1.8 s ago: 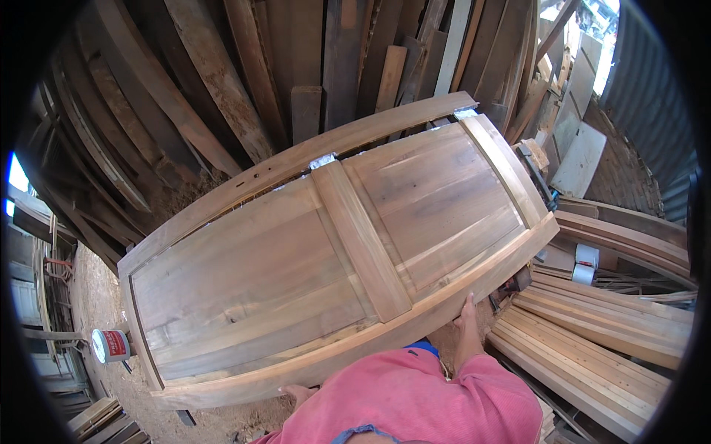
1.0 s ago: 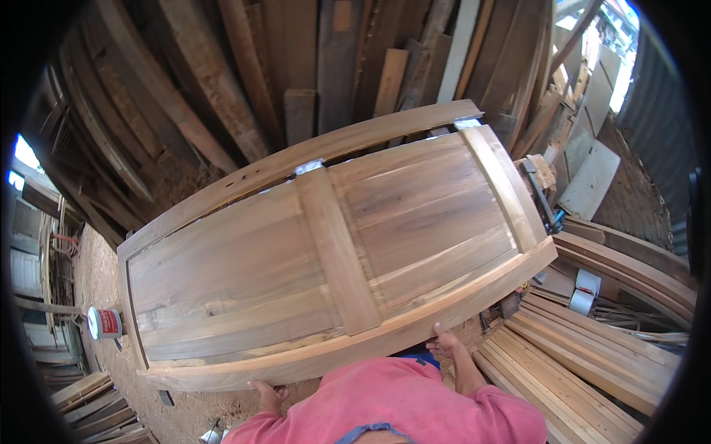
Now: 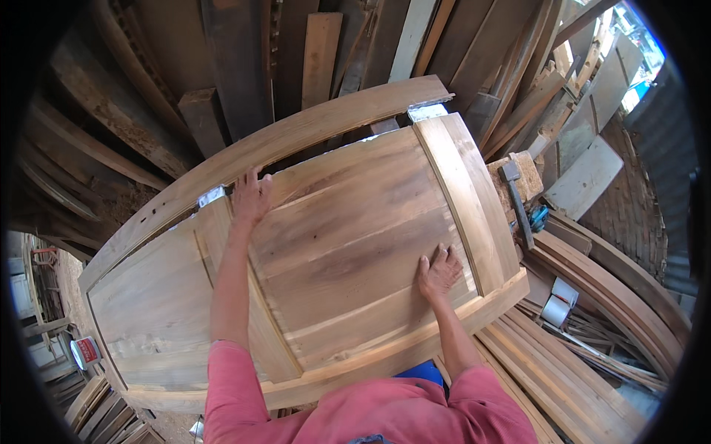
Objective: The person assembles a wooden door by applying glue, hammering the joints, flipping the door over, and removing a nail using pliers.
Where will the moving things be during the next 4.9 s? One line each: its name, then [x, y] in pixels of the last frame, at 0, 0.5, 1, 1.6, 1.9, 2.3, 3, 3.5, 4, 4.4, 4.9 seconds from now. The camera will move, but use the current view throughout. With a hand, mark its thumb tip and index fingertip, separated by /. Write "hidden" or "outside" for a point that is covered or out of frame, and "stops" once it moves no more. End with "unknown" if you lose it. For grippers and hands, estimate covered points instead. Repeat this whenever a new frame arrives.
long wooden door stile: [206, 178] [210, 181] [210, 179] [208, 191] [197, 193] [199, 190] [213, 189] [197, 180] stops
left hand: [269, 179]/[258, 168] [284, 124]/[274, 121] [290, 123]/[279, 124] [290, 129]/[281, 130] [298, 123]/[287, 127] [297, 127]/[285, 127] [302, 131]/[290, 127] [321, 150]/[304, 132] [289, 317]/[269, 306] [300, 386]/[277, 388] [309, 380]/[287, 374]
right hand: [430, 258]/[448, 244] [495, 198]/[500, 212] [497, 201]/[500, 214] [500, 199]/[504, 202] [505, 202]/[509, 202] [504, 202]/[508, 201] [503, 207]/[505, 215] [507, 222]/[513, 219] [432, 246]/[453, 235] [424, 243]/[443, 229] [375, 303]/[385, 286]

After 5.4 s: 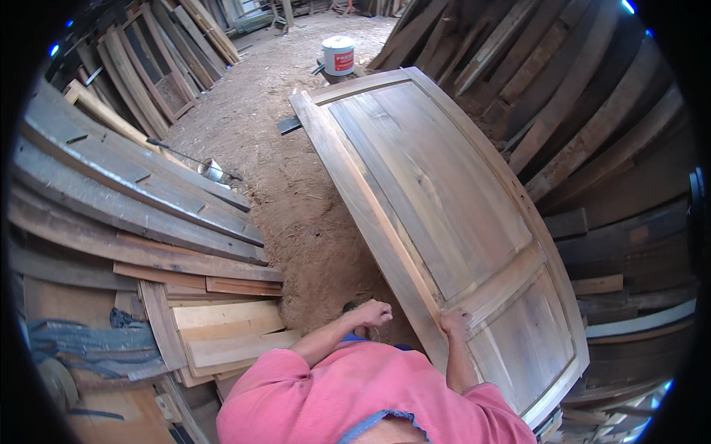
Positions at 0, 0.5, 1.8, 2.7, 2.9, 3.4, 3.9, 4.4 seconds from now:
long wooden door stile: [526, 208] [526, 208] [526, 208] [526, 208] [526, 208] [502, 202] stops
left hand: [390, 319]/[391, 316] [330, 291]/[328, 292] [340, 193]/[335, 203] [401, 141]/[406, 127] [389, 112]/[391, 98] [378, 94]/[374, 79] stops
right hand: [445, 312]/[467, 310] [439, 316]/[462, 312] [426, 253]/[442, 268] [420, 203]/[437, 215] [439, 186]/[454, 195] [471, 118]/[480, 125] [473, 118]/[477, 131] [474, 120]/[478, 132]

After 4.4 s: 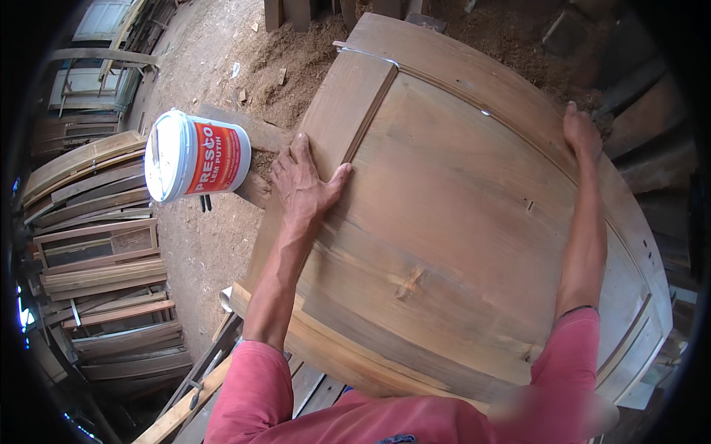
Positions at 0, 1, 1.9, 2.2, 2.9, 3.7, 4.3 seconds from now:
long wooden door stile: [594, 178] [627, 213] stops
left hand: [344, 171]/[301, 137] [338, 159]/[298, 133] [508, 375]/[525, 355] [520, 365]/[527, 340] [569, 328]/[568, 313] [599, 378]/[609, 364] [614, 347]/[619, 339]
right hand: [570, 104]/[574, 117] [465, 275]/[496, 246] [482, 439]/[482, 435] outside outside/[534, 443] [613, 402]/[618, 403] [622, 397]/[622, 397]

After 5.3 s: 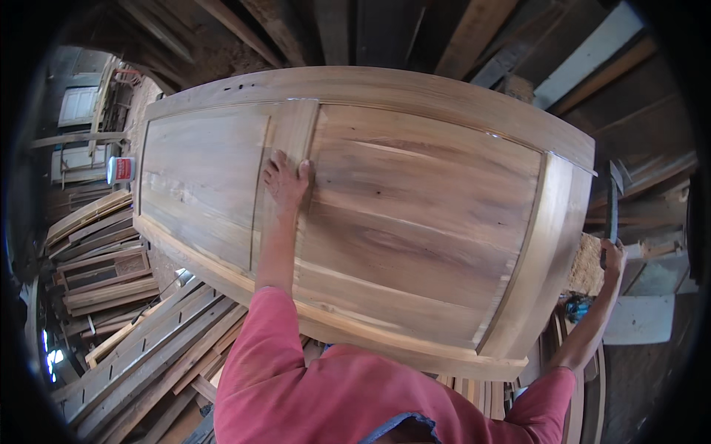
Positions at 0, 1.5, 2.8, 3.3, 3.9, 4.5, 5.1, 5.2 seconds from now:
dark-handled hammer: [613, 205] [560, 109] [466, 224] [429, 272] [317, 247] [254, 217] [213, 194] [208, 195]
left hand: [304, 164]/[276, 152] [389, 220]/[358, 199] [396, 222]/[365, 198] [302, 263]/[291, 240] [300, 340]/[305, 339] [214, 302]/[220, 300] [169, 247]/[165, 240] [166, 235]/[160, 226]
right hand: [605, 240]/[605, 241] [553, 136]/[564, 131] [452, 245]/[463, 240] [408, 290]/[415, 293] [297, 269]/[306, 271] [231, 216]/[238, 219] [197, 200]/[204, 201] [194, 204]/[202, 205]

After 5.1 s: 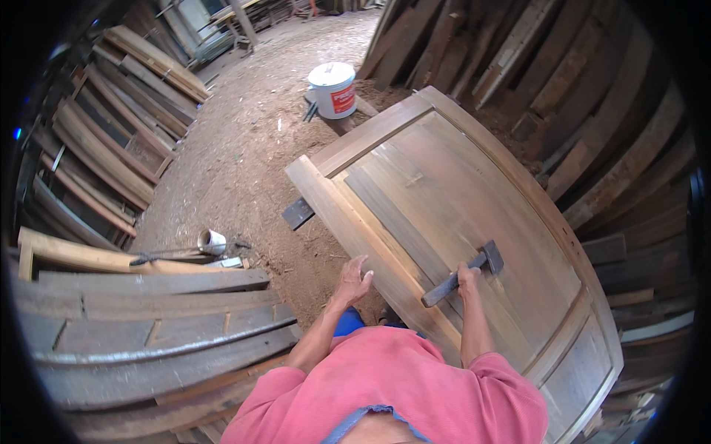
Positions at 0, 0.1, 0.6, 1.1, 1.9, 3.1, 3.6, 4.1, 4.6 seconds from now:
dark-handled hammer: [469, 270] [462, 264] [475, 260] [470, 259] [470, 262] [474, 263] [469, 277] [482, 228] [505, 120]
left hand: [371, 275]/[366, 257] [380, 256]/[376, 235] [424, 179]/[427, 158] [456, 146]/[457, 135] [461, 142]/[461, 133] [355, 124]/[348, 123] [329, 146]/[325, 150] [326, 157]/[319, 168] [319, 159]/[312, 167]
right hand: [461, 265]/[460, 270] [452, 264]/[454, 270] [466, 243]/[481, 251] [462, 246]/[478, 248] [461, 246]/[478, 248] [468, 260]/[484, 260] [457, 285]/[470, 291] [475, 238]/[481, 240] [507, 127]/[512, 124]

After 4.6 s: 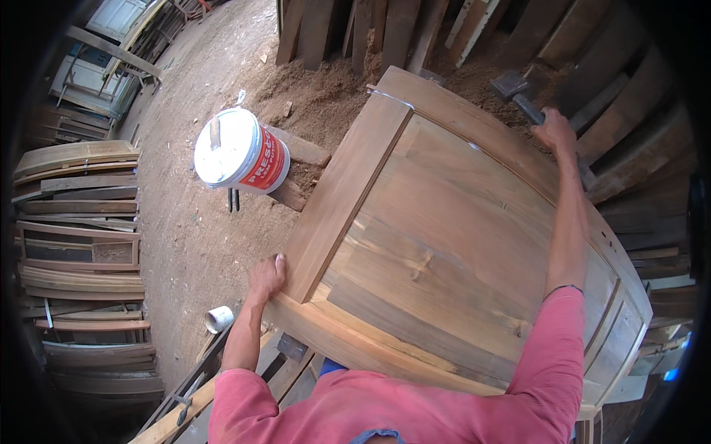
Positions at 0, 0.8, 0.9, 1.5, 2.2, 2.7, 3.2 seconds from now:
dark-handled hammer: [538, 117] [520, 143] [508, 172] [455, 277] stops
black metal pliers: [233, 199] [233, 199] [233, 199] [233, 199] [237, 171] [209, 267] [282, 353]
left hand: [281, 257]/[277, 263] [283, 255]/[279, 265] [284, 254]/[280, 266] [294, 257]/[290, 259] [255, 182]/[256, 186] [231, 281]/[239, 284] [274, 301]/[268, 284]
right hand: [540, 126]/[543, 114] [525, 160]/[527, 152] [511, 192]/[514, 185] [355, 265]/[364, 246] [287, 295]/[297, 280] [273, 318]/[282, 308] [314, 355]/[319, 348]

